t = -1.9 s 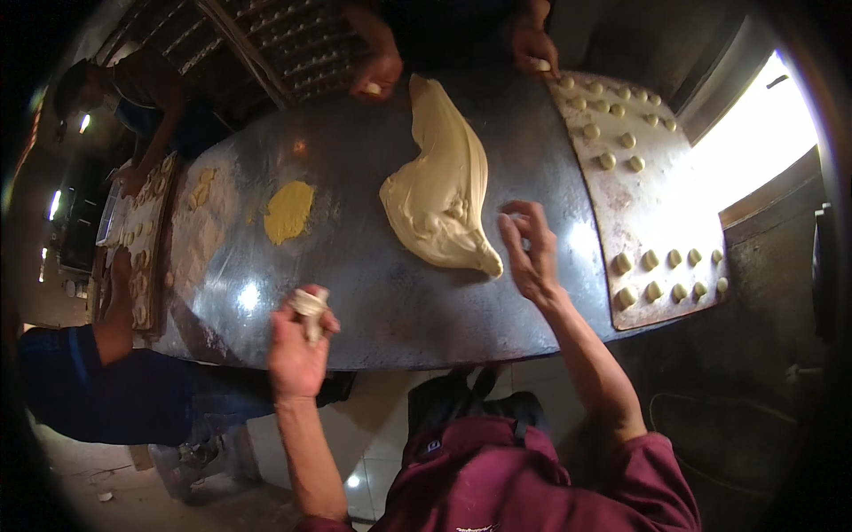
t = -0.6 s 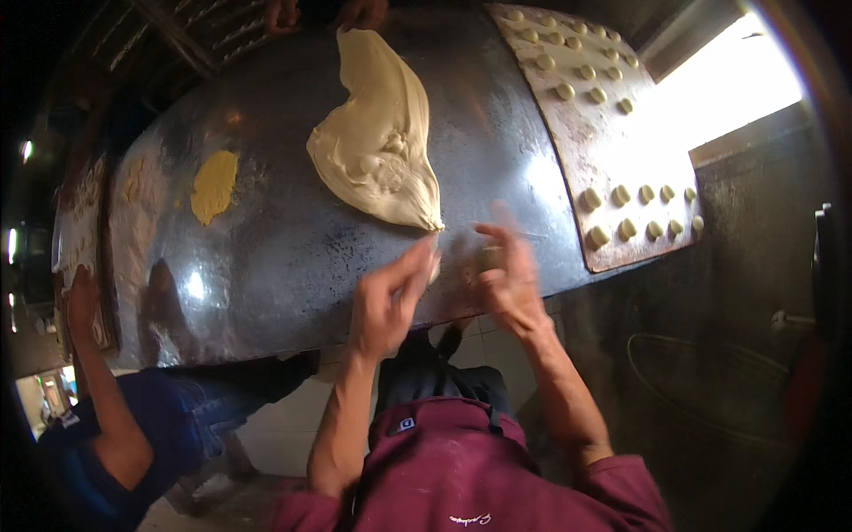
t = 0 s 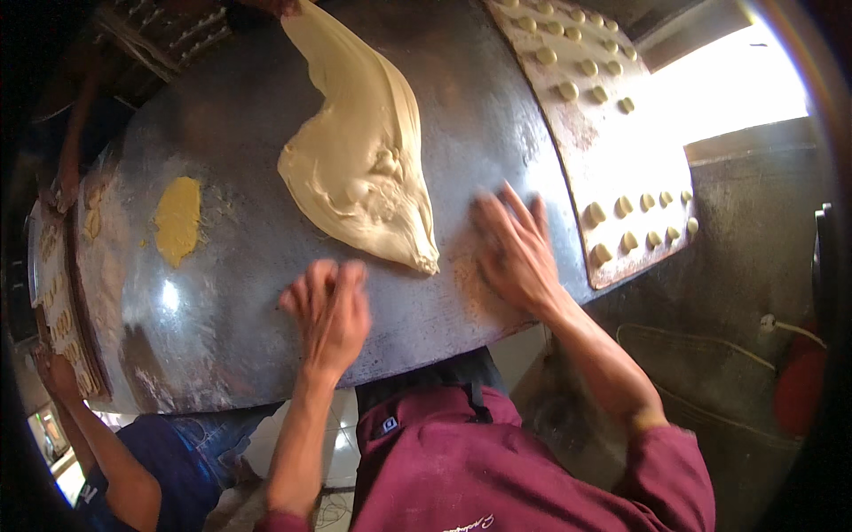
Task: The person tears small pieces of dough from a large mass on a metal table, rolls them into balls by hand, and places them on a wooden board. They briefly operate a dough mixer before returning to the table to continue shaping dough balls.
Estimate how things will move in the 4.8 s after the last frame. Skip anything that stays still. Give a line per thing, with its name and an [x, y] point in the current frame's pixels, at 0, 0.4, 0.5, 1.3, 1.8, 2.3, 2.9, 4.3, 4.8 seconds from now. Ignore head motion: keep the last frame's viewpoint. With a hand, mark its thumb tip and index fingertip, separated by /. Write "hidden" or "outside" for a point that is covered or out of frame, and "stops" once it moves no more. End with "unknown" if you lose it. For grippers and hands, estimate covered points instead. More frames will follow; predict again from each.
large dough mass: [359, 149] [359, 149] [359, 149] [359, 149] [359, 149] [359, 149] [359, 149] [358, 129] [350, 150]
left hand: [378, 315]/[380, 301] [377, 304]/[377, 296] [386, 333]/[389, 323] [363, 275]/[349, 244] [283, 243]/[217, 218] [370, 313]/[369, 297] [349, 304]/[356, 304] [393, 321]/[377, 293] [368, 357]/[368, 358]
right hand: [485, 269]/[477, 247] [467, 247]/[459, 204] [472, 273]/[460, 244] [494, 264]/[494, 255] [418, 247]/[413, 232] [497, 287]/[491, 264] [470, 233]/[460, 189] [394, 287]/[392, 254] [381, 338]/[381, 320]

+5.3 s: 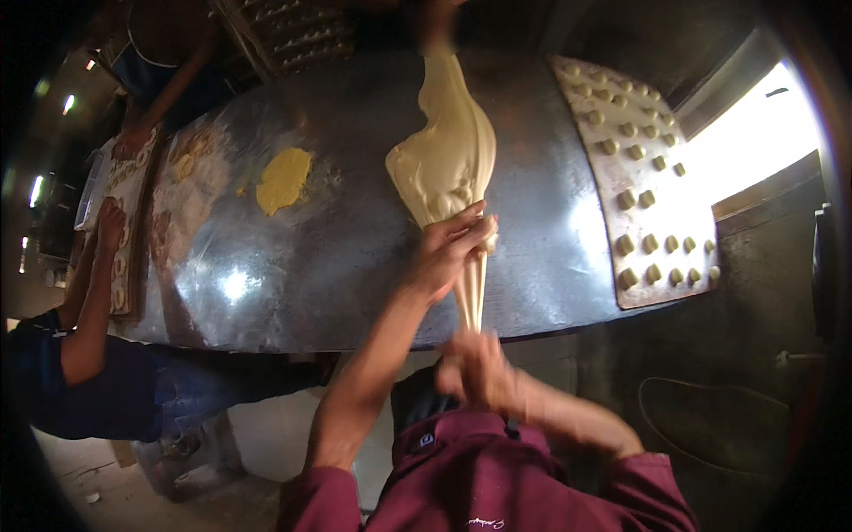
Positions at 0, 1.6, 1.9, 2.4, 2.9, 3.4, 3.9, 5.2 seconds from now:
small dough ball: [487, 239] hidden hidden [449, 249] hidden hidden hidden [673, 208]
small dough ball: hidden hidden hidden [534, 223] hidden hidden hidden [730, 226]
left hand: [431, 239]/[448, 219] [419, 300]/[422, 299] [402, 287]/[406, 281] [465, 240]/[416, 199] [409, 252]/[401, 203] [435, 321]/[437, 319] [412, 291]/[415, 284] [687, 235]/[683, 189]
right hand: [439, 407]/[459, 370] [515, 246]/[510, 209] [519, 229]/[520, 196] [491, 286]/[487, 263] [508, 247]/[504, 213] [529, 281]/[516, 258] [514, 245]/[515, 210] [728, 204]/[731, 207]

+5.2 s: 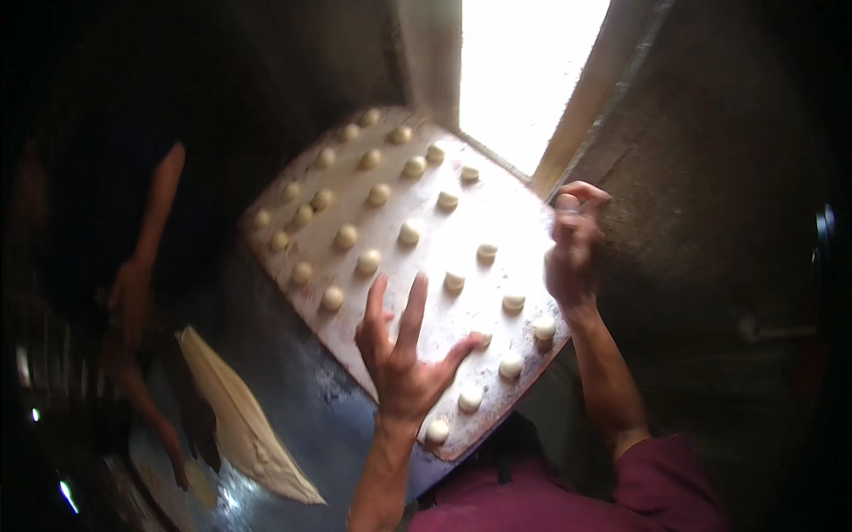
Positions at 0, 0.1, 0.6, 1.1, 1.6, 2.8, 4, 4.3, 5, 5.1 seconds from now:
large dough mass: [246, 426] [246, 426] [242, 429] [243, 434] [223, 458] [240, 429] stops
small dough ball: [567, 205] [554, 212] [485, 251] stops
small dough ball: hidden hidden hidden hidden [249, 476] hidden [276, 523] stops
small dough ball: hidden hidden hidden hidden hidden hidden [339, 446] [527, 235] [557, 310] [557, 310]
left hand: [478, 337]/[430, 290] [461, 409]/[422, 376] [294, 515]/[303, 490] outside [235, 466]/[251, 444] [308, 499]/[307, 498] [265, 511]/[245, 512] [271, 531]/outside outside outside
right hand: [531, 210]/[542, 203] [501, 286]/[509, 281] [316, 515]/[310, 513] outside/[289, 531] outside [336, 459]/[309, 443] [343, 437]/[334, 417] [528, 220]/[533, 214] [544, 478]/[548, 478] [546, 487]/[548, 488]

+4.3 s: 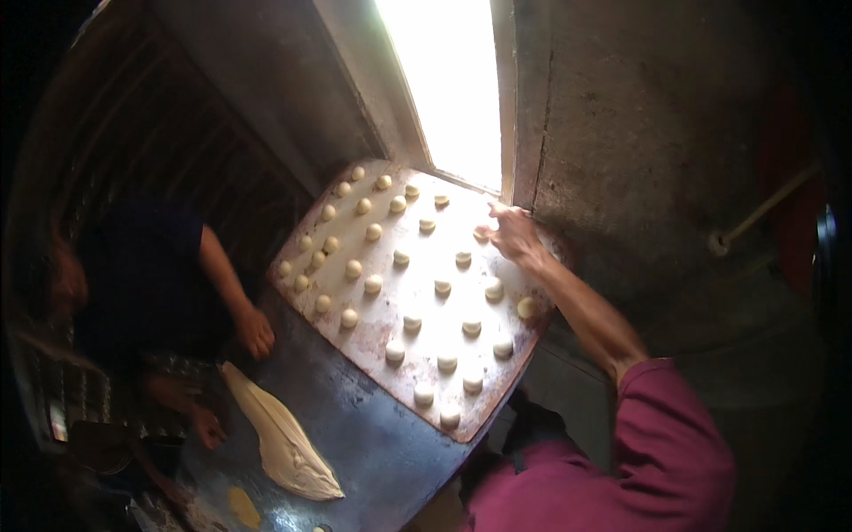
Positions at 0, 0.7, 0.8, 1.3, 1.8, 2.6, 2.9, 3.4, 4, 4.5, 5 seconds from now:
white tissue: hidden hidden hidden [468, 457] [468, 457] [475, 503] [466, 499] [446, 525] outside outside outside
small dough ball: [485, 233] [517, 282] [517, 282] hidden hidden hidden hidden hidden hidden hidden hidden
left hand: outside outside outside outside outside outside/[440, 515] outside outside outside outside outside
right hand: [493, 224]/[496, 218] [590, 474]/[594, 474] [595, 483]/[597, 484] [585, 464]/[586, 463] [479, 448]/[493, 413] [483, 510]/[464, 506] [471, 504]/[457, 500] outside outside outside outside

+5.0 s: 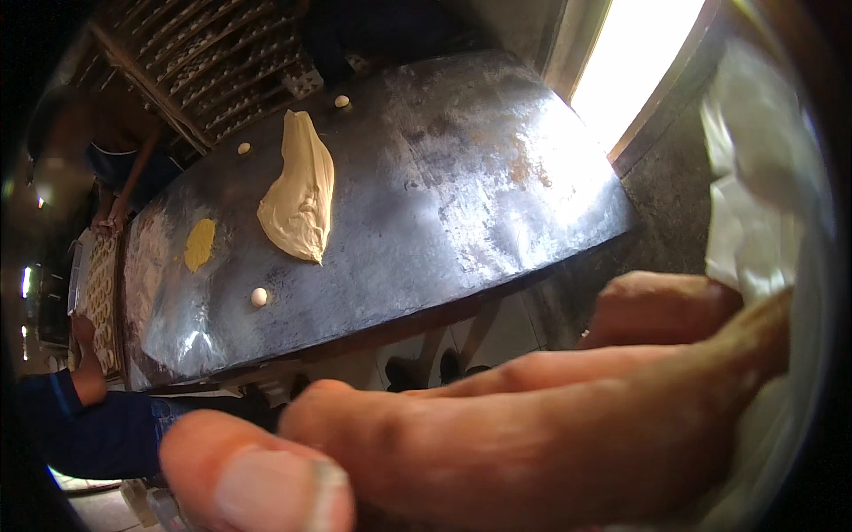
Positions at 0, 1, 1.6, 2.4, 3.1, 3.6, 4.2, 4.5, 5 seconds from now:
white tissue: [759, 199] [751, 494] [325, 422] [512, 441] hidden hidden hidden hidden hidden
left hand: [422, 444]/[382, 344] [470, 531]/[454, 456] [330, 420]/[319, 417] [449, 413]/[450, 415] [370, 412]/[372, 410] [351, 413]/[353, 409] [257, 364]/[256, 360] [226, 370]/[225, 362] [343, 311]/[361, 282]
right hand: [409, 397]/[409, 364] [436, 422]/[436, 410] [510, 395]/[502, 375] [515, 446]/[517, 438] [505, 481]/[504, 468] [525, 482]/[527, 476] [359, 326]/[346, 298] [221, 292]/[218, 258] [388, 232]/[397, 217]

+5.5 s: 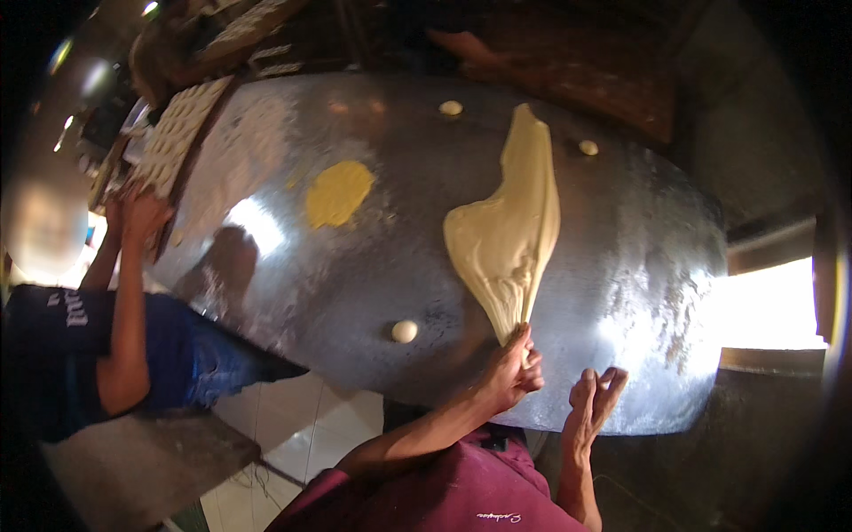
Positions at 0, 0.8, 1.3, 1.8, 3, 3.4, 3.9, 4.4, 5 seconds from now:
large dough mass: [509, 226] [449, 187] stops
small dough ball: [403, 331] [443, 297] hidden hidden hidden hidden [475, 279] [475, 279] hidden
small dough ball: hidden [380, 343] hidden hidden hidden hidden hidden [328, 249] [341, 293]
left hand: [516, 330]/[519, 350] [406, 386]/[411, 355] [428, 361]/[435, 352] [369, 300]/[375, 293] [355, 297]/[356, 289] [354, 269]/[360, 262] [350, 249]/[349, 234] [358, 234]/[304, 188] [354, 284]/[359, 269]
right hand: [562, 372]/[576, 363] [443, 302]/[443, 289] [482, 369]/[486, 357] [423, 321]/[435, 303] [440, 315]/[449, 280] [464, 274]/[470, 237] [503, 299]/[514, 287] [381, 323]/[379, 312] [463, 317]/[479, 292]

